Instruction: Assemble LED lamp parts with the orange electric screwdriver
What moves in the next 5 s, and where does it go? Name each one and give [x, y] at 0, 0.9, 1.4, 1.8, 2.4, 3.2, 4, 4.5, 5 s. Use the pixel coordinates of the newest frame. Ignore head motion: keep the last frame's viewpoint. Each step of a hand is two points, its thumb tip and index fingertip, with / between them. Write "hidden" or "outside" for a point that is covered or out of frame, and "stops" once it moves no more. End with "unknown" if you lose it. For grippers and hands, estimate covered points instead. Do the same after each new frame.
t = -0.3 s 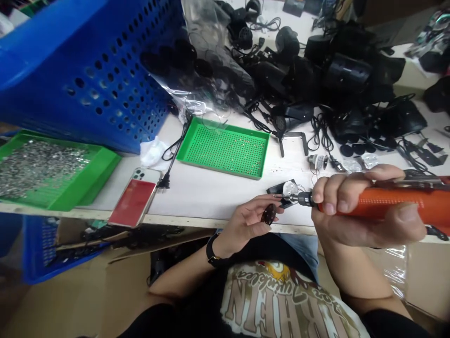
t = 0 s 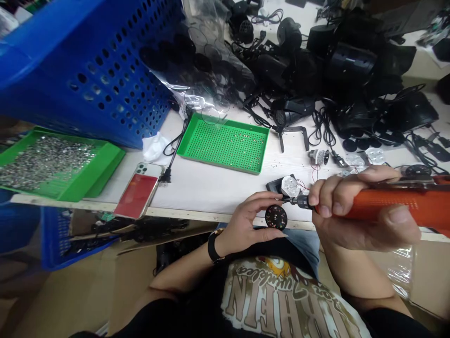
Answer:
orange electric screwdriver: [390, 204] [410, 212] outside outside [441, 184] [438, 181] [409, 177] [399, 172] [404, 160]
black perforated disc: [276, 217] [280, 215] [298, 189] [295, 185] [293, 184] [292, 183] [292, 184] stops
left hand: [284, 236]/[284, 206] [285, 229]/[292, 205] [306, 199]/[303, 179] [302, 195]/[297, 177] [303, 195]/[296, 178] [304, 194]/[292, 175] [302, 194]/[294, 178] [301, 194]/[295, 178] [298, 196]/[297, 181]
right hand: [390, 210]/[358, 180] [409, 218]/[384, 188] outside [437, 182]/[418, 165] [425, 174]/[407, 159] [427, 170]/[410, 154] [372, 167]/[365, 153] [354, 162]/[351, 157] [323, 160]/[326, 150]

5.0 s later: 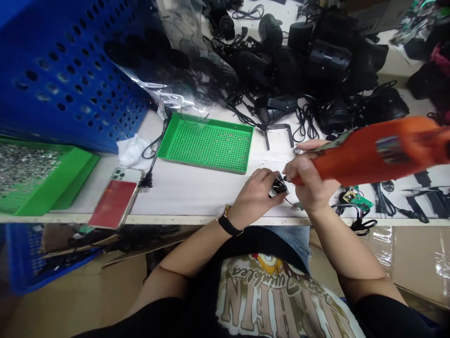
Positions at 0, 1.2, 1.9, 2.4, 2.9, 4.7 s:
orange electric screwdriver: [373, 153] [440, 93] [405, 147] [380, 195] [362, 201] outside
left hand: [285, 193]/[282, 178] [280, 205]/[281, 183] stops
right hand: [300, 156]/[304, 146] [406, 118]/[381, 107] outside/[382, 108] [381, 201]/[341, 170] [297, 193]/[292, 162] [442, 190]/[408, 167]

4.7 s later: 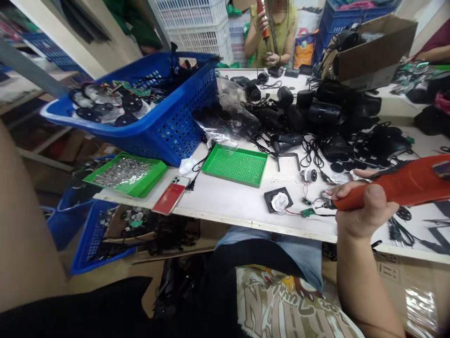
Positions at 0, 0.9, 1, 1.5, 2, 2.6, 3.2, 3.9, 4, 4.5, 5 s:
orange electric screwdriver: [397, 186] [405, 189] [399, 195] [359, 200] [362, 206] [355, 203] [360, 206] [346, 205] [345, 205] [352, 209] [355, 207]
clear plastic bag of black discs: [225, 124] [225, 124] [225, 124] [225, 124] [225, 124] [227, 127] stops
right hand: [372, 186]/[361, 175] [371, 191]/[358, 181] [369, 195]/[358, 186] [359, 200]/[350, 181] [366, 204]/[355, 186] [353, 205]/[339, 186] [349, 211]/[334, 191] [331, 210]/[318, 190] [329, 210]/[317, 191] [327, 213]/[317, 194] [327, 213]/[316, 196]

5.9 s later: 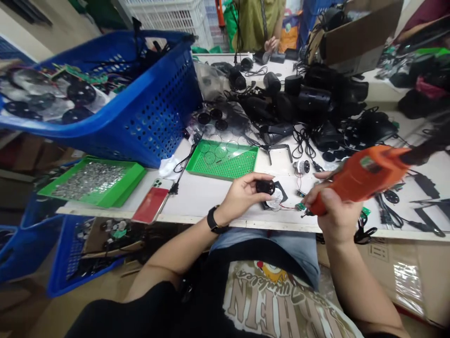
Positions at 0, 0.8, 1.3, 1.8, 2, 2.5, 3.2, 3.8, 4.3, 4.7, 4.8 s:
orange electric screwdriver: [359, 178] [323, 183] [354, 187] [380, 193] [372, 185] [360, 181] [359, 178] [355, 181] [358, 181] [352, 183] [351, 183]
black perforated disc: [265, 187] [273, 194] [239, 124] hidden hidden hidden [270, 198] [275, 195] [267, 190] [274, 195] [276, 194]
LED lens module with circuit board and cord: [275, 197] [275, 197] [275, 197] [275, 197] [275, 197] [275, 197] hidden hidden [265, 195] [272, 200] [274, 200]
small wired lamp module with green board: hidden hidden hidden [253, 106] [253, 103] [221, 119] [236, 189] stops
left hand: [275, 202]/[273, 180] [281, 205]/[289, 178] [254, 129]/[250, 116] [266, 98]/[263, 94] [259, 82]/[260, 82] [198, 82]/[224, 80] [277, 207]/[278, 191] [281, 202]/[284, 183] [276, 197]/[276, 179] [280, 201]/[284, 183] [281, 201]/[285, 183]
right hand: [317, 188]/[316, 179] [282, 195]/[289, 188] [303, 193]/[312, 183] [320, 197]/[330, 186] [316, 192]/[322, 183] [307, 191]/[315, 180] [307, 186]/[316, 175] [307, 184]/[317, 175] [309, 184]/[318, 174] [313, 183]/[321, 171] [313, 183]/[321, 171]

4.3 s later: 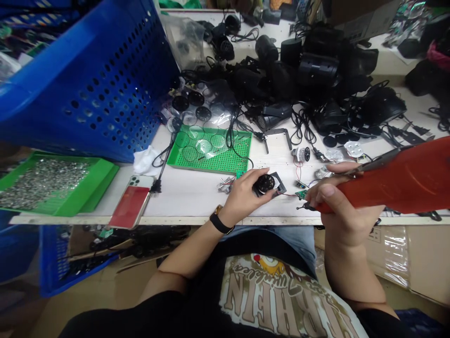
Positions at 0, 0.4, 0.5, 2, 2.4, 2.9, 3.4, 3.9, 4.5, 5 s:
orange electric screwdriver: [390, 183] [388, 187] [387, 188] [347, 166] [346, 165] [344, 166] [344, 163] [341, 153] [317, 130] [345, 134]
black perforated disc: [264, 184] [273, 190] stops
LED lens module with circuit board and cord: [262, 190] [270, 195] stops
left hand: [275, 192]/[274, 172] [279, 197]/[284, 177] [280, 196]/[285, 177] [282, 194]/[279, 179] [281, 194]/[279, 180] [280, 194]/[281, 182] [281, 194]/[280, 182] [281, 194]/[280, 184] [280, 192]/[278, 182] [281, 194]/[279, 180]
right hand: [321, 184]/[330, 170] [329, 185]/[337, 168] [329, 185]/[337, 168] [295, 161]/[308, 148] [289, 160]/[304, 150] [287, 160]/[301, 151] [285, 158]/[299, 154] [275, 156]/[286, 154] [322, 155]/[287, 127] [327, 175]/[298, 130]

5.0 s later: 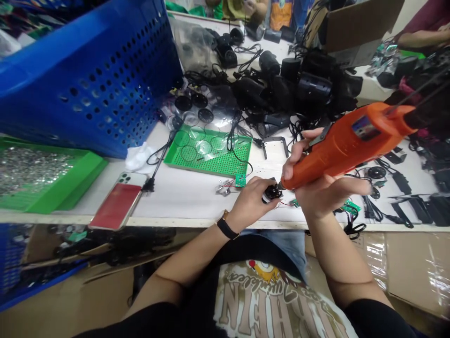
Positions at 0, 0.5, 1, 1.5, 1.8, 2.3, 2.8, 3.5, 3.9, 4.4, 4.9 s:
orange electric screwdriver: hidden [334, 146] [375, 144] [348, 115] [315, 98] stops
black perforated disc: [273, 192] [271, 195] [268, 191] [270, 192] [272, 191] [272, 197] [279, 199] hidden hidden hidden hidden
LED lens module with circuit board and cord: [268, 197] [268, 200] [265, 195] [268, 195] [270, 195] [273, 194] [278, 199] [346, 213] [336, 210] stops
left hand: [279, 199]/[277, 185] [278, 198]/[278, 190] [276, 201]/[275, 177] [277, 200]/[278, 178] [275, 198]/[277, 178] [281, 201]/[278, 180] [290, 205]/[281, 186] [353, 209]/[343, 204] [349, 209]/[338, 203] stops
right hand: [338, 178]/[307, 139] [278, 168]/[283, 160] [344, 137]/[359, 122] [309, 153]/[337, 130] [284, 200]/[281, 187] [291, 204]/[287, 186] [350, 203]/[355, 197] [367, 211]/[362, 211] [345, 236]/[340, 232] [336, 243]/[323, 246] [313, 247]/[320, 243]

